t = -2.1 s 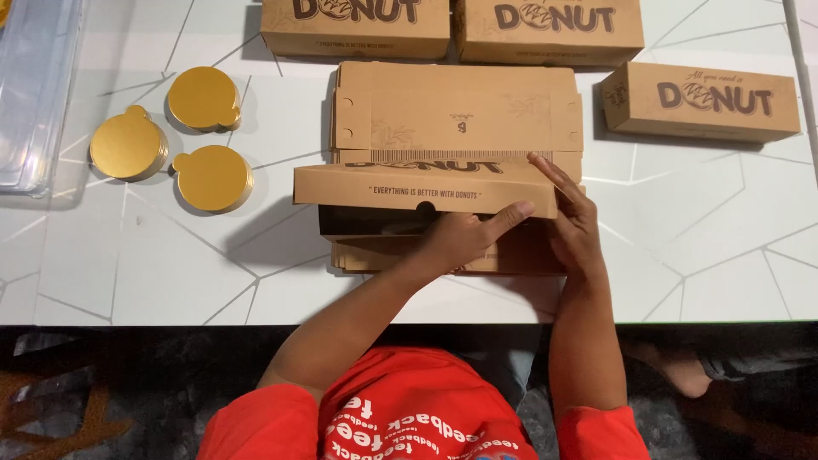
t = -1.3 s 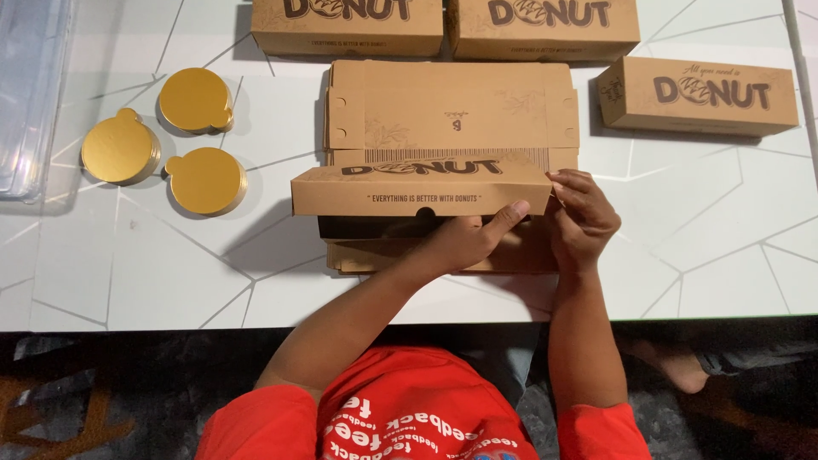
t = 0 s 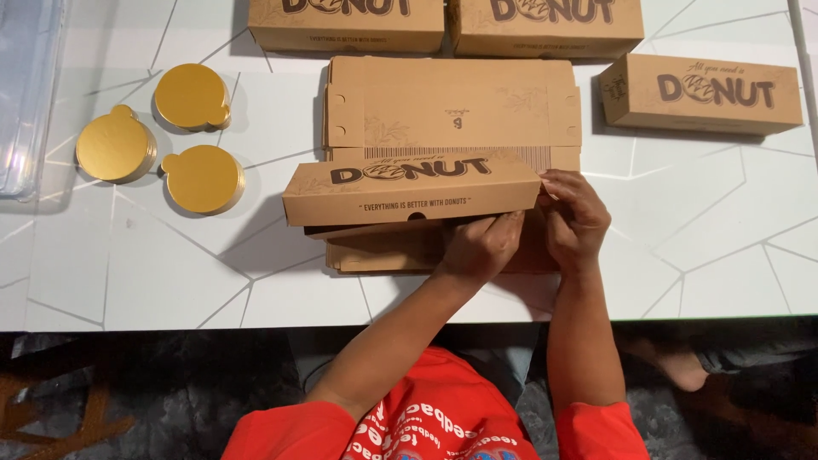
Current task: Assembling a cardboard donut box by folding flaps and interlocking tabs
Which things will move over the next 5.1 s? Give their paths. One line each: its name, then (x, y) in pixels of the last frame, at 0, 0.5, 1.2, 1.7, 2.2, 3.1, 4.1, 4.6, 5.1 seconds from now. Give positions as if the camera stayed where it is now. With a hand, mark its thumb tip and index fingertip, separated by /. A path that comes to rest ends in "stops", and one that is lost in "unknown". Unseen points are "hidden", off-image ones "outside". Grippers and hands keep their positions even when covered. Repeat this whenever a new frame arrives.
folded brown cardboard donut box: (413, 190) (412, 191) (409, 190) (408, 188) (418, 187) (448, 184) (456, 182) stops
left hand: (520, 207)/(523, 209) (517, 210)/(523, 209) (504, 218)/(527, 207) (504, 216)/(518, 207) (511, 210)/(525, 198) (318, 199)/(361, 172) (342, 184)/(393, 176) (344, 186)/(389, 175) (345, 207)/(346, 156)
right hand: (542, 193)/(542, 188) (547, 192)/(539, 194) (539, 202)/(534, 203) (534, 197)/(529, 202) (526, 197)/(553, 161) (567, 182)/(598, 142) (576, 192)/(565, 157) (581, 194)/(596, 153) (569, 196)/(611, 142)

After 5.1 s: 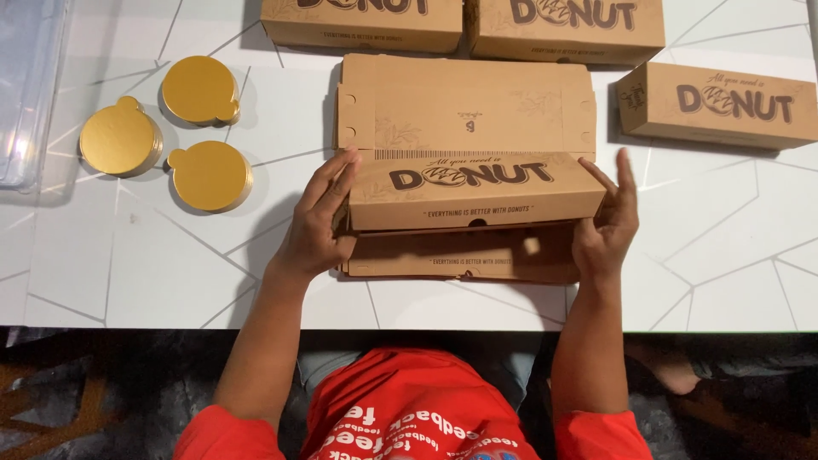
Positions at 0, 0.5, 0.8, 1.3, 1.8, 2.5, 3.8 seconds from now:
left hand: (355, 210)/(360, 159) (336, 219)/(367, 179) (352, 230)/(373, 194) (355, 243)/(375, 212) (427, 249)/(422, 176) (424, 244)/(420, 171) (404, 239)/(422, 172)
right hand: (582, 205)/(630, 152) (574, 199)/(580, 164) (582, 218)/(584, 177) (578, 227)/(565, 193) (493, 248)/(509, 184) (506, 236)/(526, 174) (511, 229)/(516, 175)

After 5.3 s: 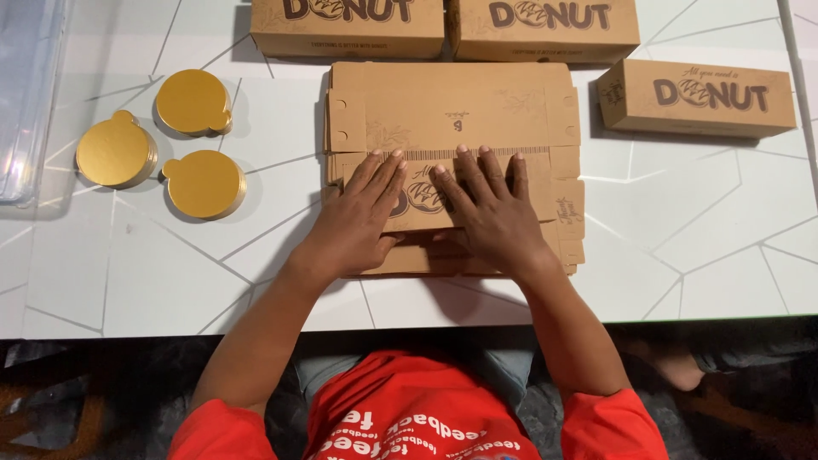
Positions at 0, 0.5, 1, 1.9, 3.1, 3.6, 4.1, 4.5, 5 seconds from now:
folded brown cardboard donut box: (447, 193) (446, 198) (509, 187) (705, 166) stops
left hand: (395, 241)/(402, 171) (360, 154)/(376, 149) (374, 185)/(375, 161) (375, 192)/(379, 157) (373, 194)/(377, 161) (374, 194)/(376, 163) (401, 273)/(391, 209) (392, 289)/(388, 228) (388, 279)/(380, 240)
right hand: (440, 240)/(437, 170) (458, 238)/(436, 172) (507, 226)/(494, 167) (714, 202)/(701, 155) (644, 137)/(673, 103) (646, 144)/(673, 114) (556, 218)/(572, 169) (510, 286)/(518, 214) (519, 282)/(522, 222)

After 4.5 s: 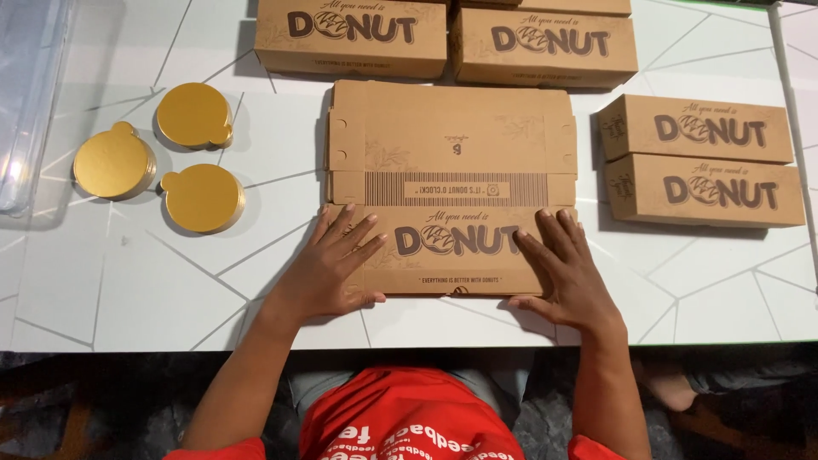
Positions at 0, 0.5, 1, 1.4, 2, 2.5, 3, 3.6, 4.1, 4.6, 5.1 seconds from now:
flat cardboard donut box blank: (452, 189) (458, 185) (445, 188) (454, 186) (450, 181) (453, 197) (456, 201) (449, 201) (443, 199) (448, 213) (480, 180)
left hand: (389, 304)/(386, 242) (385, 295)/(377, 254) (363, 275)/(372, 256) (416, 291)/(423, 256) (417, 295)/(418, 255) (416, 293)/(416, 256) (370, 276)/(383, 263) (383, 299)/(375, 271) (374, 287)/(377, 271) (343, 218)/(356, 215) (350, 36)/(332, 51)
right hand: (507, 304)/(517, 233) (516, 301)/(520, 241) (516, 300)/(523, 254) (444, 314)/(445, 259) (504, 297)/(523, 244) (507, 298)/(517, 249) (544, 275)/(525, 257) (533, 285)/(528, 273) (536, 285)/(529, 269) (627, 231)/(621, 229) (711, 53)/(713, 41)

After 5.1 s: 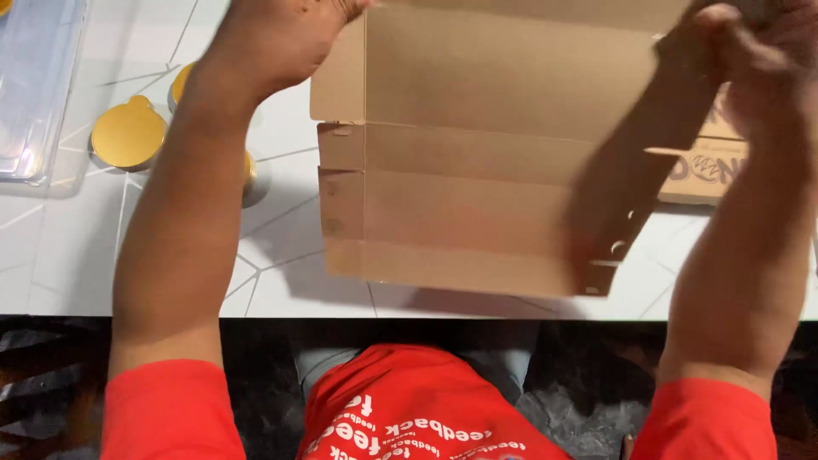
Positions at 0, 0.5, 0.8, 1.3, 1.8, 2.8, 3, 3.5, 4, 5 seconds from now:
flat cardboard donut box blank: (486, 147) (454, 194) (453, 200) (454, 206) (452, 209) (450, 209) (450, 210) (453, 209) (466, 186) (456, 196)
left hand: (364, 10)/(346, 24) (390, 110)/(386, 80) (403, 119)/(407, 74) (378, 110)/(406, 105) (443, 159)/(438, 122) (437, 154)/(436, 119) (405, 137)/(402, 121) (403, 136)/(397, 113) (393, 117)/(365, 92) (446, 181)/(445, 141)
right hand: (708, 33)/(710, 21) (547, 112)/(534, 94) (553, 123)/(546, 76) (555, 119)/(540, 100) (475, 158)/(462, 131) (482, 154)/(486, 125) (525, 153)/(524, 128) (523, 140)/(521, 115) (591, 110)/(574, 110) (456, 186)/(462, 145)

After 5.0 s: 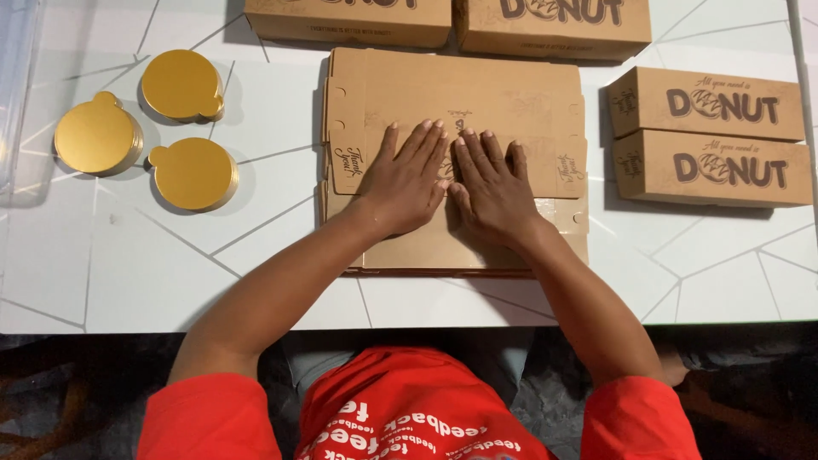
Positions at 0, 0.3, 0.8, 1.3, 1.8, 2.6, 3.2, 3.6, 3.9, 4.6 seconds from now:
flat cardboard donut box blank: (456, 199) (457, 201) (459, 201) (462, 191) (461, 188) (460, 184) (460, 186) (466, 164) (467, 149) (466, 142)
left hand: (445, 184)/(444, 141) (420, 184)/(403, 130) (431, 198)/(430, 172) (422, 234)/(423, 202) (435, 251)/(439, 209) (431, 251)/(432, 209) (374, 242)/(392, 223) (386, 240)/(387, 190) (378, 224)/(391, 177) (378, 162)/(391, 148)
right hand: (456, 189)/(462, 144) (513, 183)/(529, 144) (476, 236)/(474, 187) (506, 229)/(505, 222) (468, 238)/(465, 205) (445, 261)/(459, 214) (523, 248)/(526, 215) (517, 247)/(518, 211) (520, 243)/(517, 211) (557, 193)/(550, 188)

